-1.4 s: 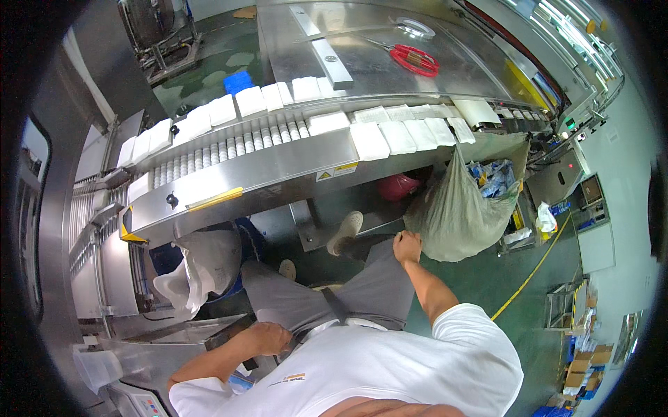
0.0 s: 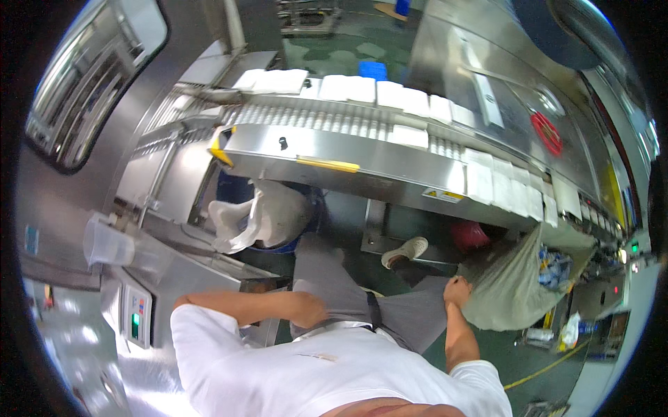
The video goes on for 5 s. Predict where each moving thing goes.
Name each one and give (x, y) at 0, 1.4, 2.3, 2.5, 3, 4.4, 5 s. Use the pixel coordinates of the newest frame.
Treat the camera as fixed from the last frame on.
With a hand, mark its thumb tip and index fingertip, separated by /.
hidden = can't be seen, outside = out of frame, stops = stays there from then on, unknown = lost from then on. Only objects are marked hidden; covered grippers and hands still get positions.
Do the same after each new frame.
white folded tissue stack: hidden hidden hidden hidden hidden (366, 125) (380, 124)
right hand: (457, 278)/(458, 281) (455, 277)/(455, 280) (454, 277)/(455, 279) (454, 278)/(456, 280) (454, 276)/(455, 278) (360, 127)/(375, 127) (386, 116)/(389, 120)

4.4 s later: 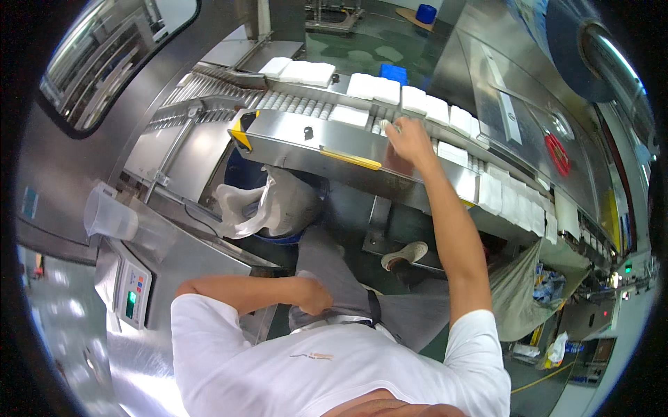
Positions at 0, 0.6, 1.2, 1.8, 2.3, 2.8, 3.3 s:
white folded tissue stack: (389, 127) (400, 128) (484, 130) (487, 137) (494, 142) stops
right hand: (384, 128)/(397, 130) (408, 121)/(410, 125) (506, 136)/(503, 136) (488, 146)/(490, 145) (519, 167)/(519, 167) (451, 282)/(465, 278) (455, 284)/(458, 288)

